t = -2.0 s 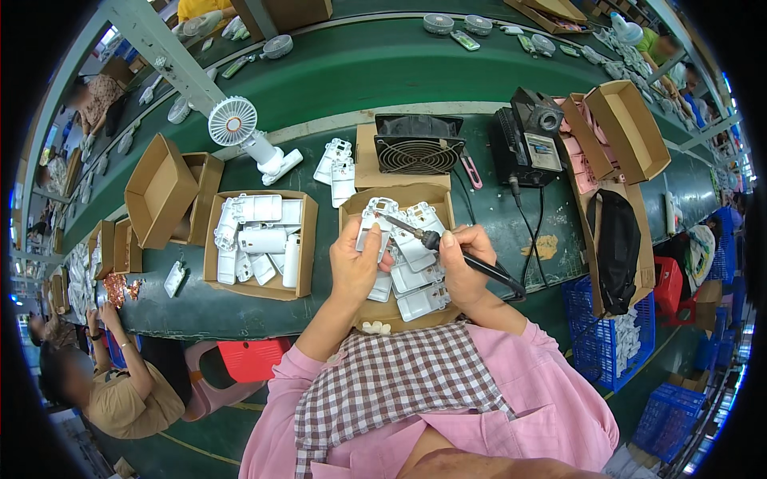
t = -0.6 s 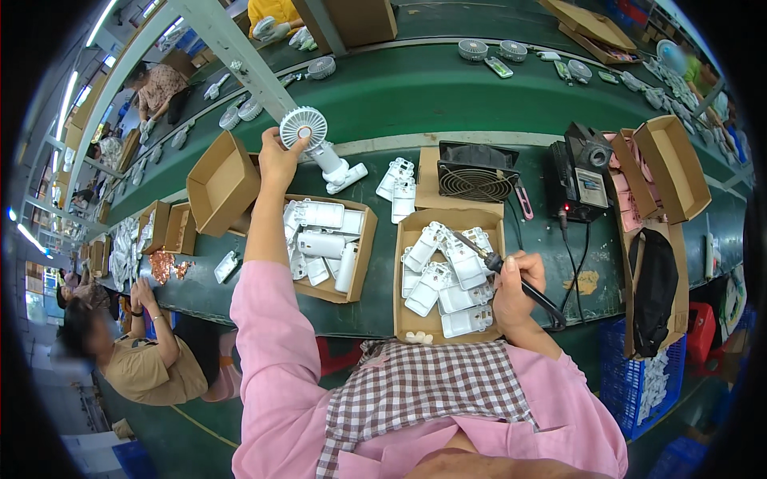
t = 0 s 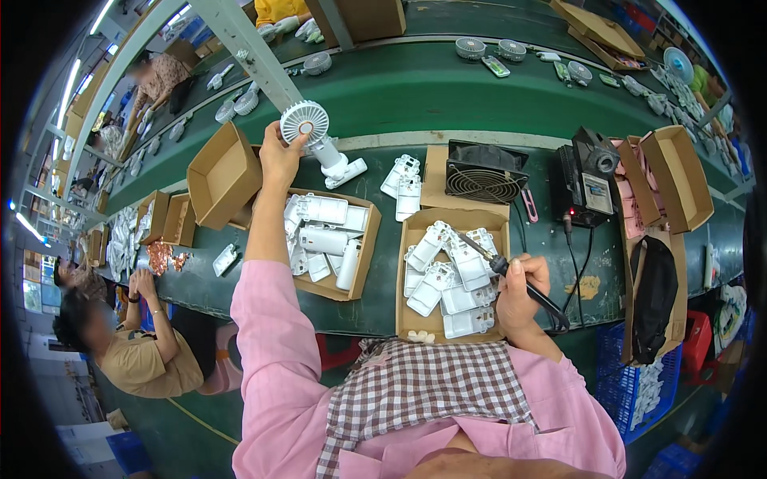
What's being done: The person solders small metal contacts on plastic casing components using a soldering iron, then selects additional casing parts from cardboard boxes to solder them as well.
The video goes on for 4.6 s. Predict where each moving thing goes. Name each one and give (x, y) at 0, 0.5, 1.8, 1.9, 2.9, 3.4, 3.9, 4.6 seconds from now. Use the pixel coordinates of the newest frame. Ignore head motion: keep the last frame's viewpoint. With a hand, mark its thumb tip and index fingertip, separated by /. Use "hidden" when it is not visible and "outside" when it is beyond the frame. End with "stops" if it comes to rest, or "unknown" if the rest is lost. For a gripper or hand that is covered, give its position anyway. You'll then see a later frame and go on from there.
stack of white plastic casings: hidden hidden hidden hidden (355, 286) (279, 310) (321, 295) (344, 287)
shallow cardboard box of casings: (326, 243) (326, 243) (326, 243) (326, 243) (326, 243) (326, 243) (326, 243) (318, 271)
left hand: (305, 135)/(287, 123) (303, 136)/(283, 123) (315, 232)/(288, 227) (325, 232)/(291, 224) (352, 285)/(329, 265) (279, 314)/(257, 283) (328, 298)/(322, 289) (347, 293)/(333, 275)

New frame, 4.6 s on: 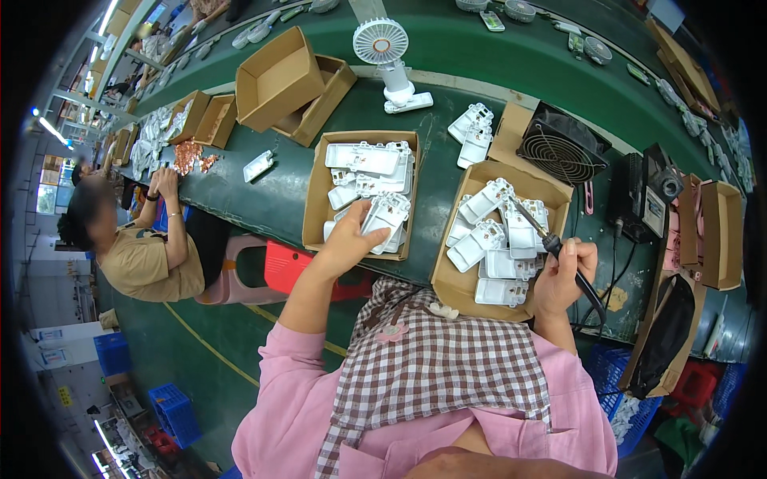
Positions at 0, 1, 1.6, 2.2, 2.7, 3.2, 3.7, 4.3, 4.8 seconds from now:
black soldering iron: (558, 253) (559, 255) (559, 257) (559, 257) (568, 261) (553, 259) (559, 264) (560, 273) (564, 272)
stack of white plastic casings: (383, 219) (354, 163) (345, 161) (348, 163) (451, 190) (491, 196) stops
left hand: (385, 227)/(374, 204) (355, 167)/(347, 162) (341, 176)/(341, 145) (345, 180)/(332, 139) (456, 215)/(467, 177) (507, 214)/(494, 184) (506, 214)/(495, 184) (487, 202)/(493, 186) (497, 209)/(496, 185)
right hand: (570, 244)/(569, 257) (569, 244)/(568, 257) (569, 244)/(569, 257) (569, 247)/(569, 257) (579, 255)/(577, 262) (555, 256)/(561, 258) (562, 259)/(566, 262) (562, 268)/(569, 270) (568, 270)/(575, 269)

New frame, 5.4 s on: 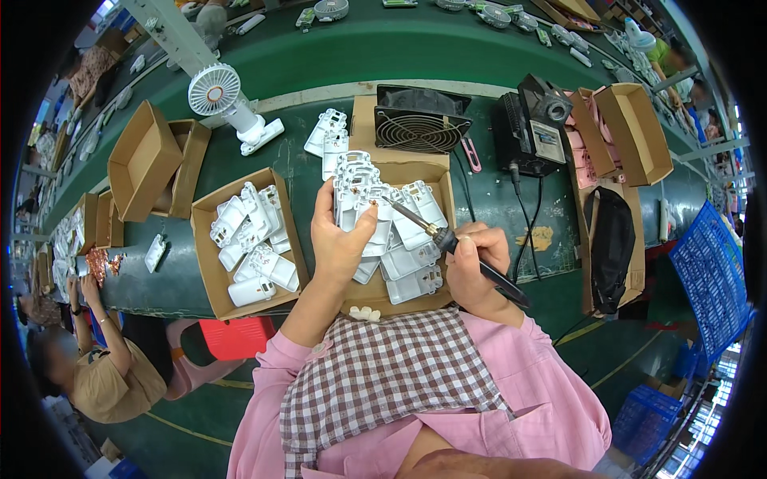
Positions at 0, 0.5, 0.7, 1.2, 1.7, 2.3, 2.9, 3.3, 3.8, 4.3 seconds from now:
right hand: (458, 244)/(467, 242) (449, 240)/(458, 243) (449, 239)/(458, 242) (447, 237)/(455, 241) (453, 235)/(459, 239) (448, 232)/(455, 239) (463, 234)/(468, 241) (456, 237)/(462, 238) (443, 231)/(451, 236) (445, 229)/(451, 235)

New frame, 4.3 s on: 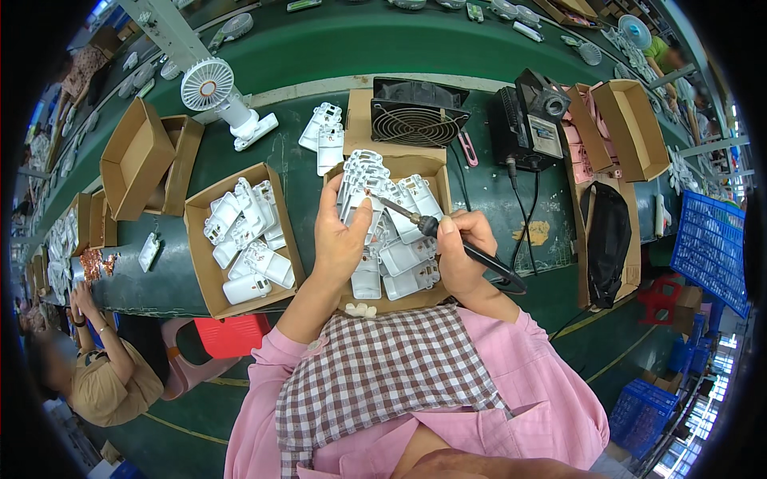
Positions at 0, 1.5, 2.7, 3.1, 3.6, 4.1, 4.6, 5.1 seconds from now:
right hand: (442, 224)/(448, 230) (458, 230)/(462, 235) (450, 231)/(457, 235) (450, 232)/(458, 234) (447, 228)/(454, 233) stops

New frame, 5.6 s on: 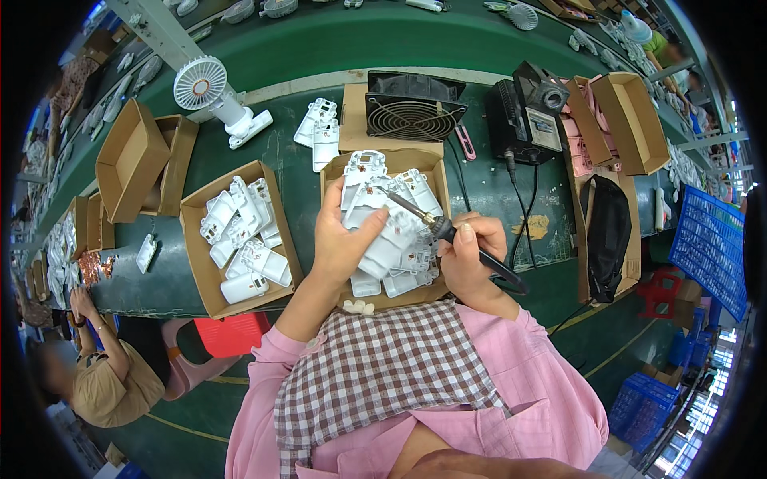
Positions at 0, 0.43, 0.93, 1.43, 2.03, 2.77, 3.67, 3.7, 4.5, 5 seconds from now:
black soldering iron: (454, 236) (441, 232) (438, 231) (443, 231) (442, 230) (459, 236) (449, 237) (449, 237) (440, 234) (443, 234)
stack of white plastic casings: (364, 186) (357, 184) (357, 185) (359, 186) (362, 188) (371, 202) (365, 210) stops
left hand: (377, 206)/(362, 180) (364, 197)/(357, 183) (365, 197)/(358, 184) (365, 199)/(359, 184) stops
right hand: (461, 228)/(465, 231) (441, 222)/(449, 228) (438, 219)/(446, 228) (445, 218)/(451, 228) (444, 217)/(450, 227) (468, 225)/(470, 231) (453, 229)/(458, 231) (452, 229)/(458, 231) (442, 222)/(449, 230) (444, 221)/(450, 230)

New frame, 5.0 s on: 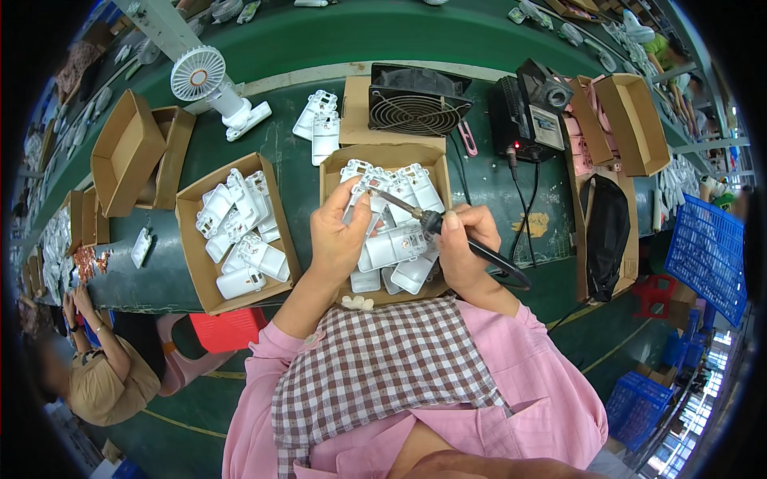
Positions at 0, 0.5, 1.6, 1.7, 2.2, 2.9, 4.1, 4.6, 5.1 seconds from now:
stack of white plastic casings: hidden hidden (256, 253) (257, 251) (222, 211) (227, 213) (249, 233) (268, 236) (281, 240)
left hand: (368, 197)/(372, 180) (365, 195)/(367, 177) (266, 251)/(234, 246) (272, 257)/(238, 249) (225, 210)/(205, 202) (234, 211)/(232, 204) (259, 235)/(250, 215) (275, 239)/(264, 210) (287, 248)/(267, 231)

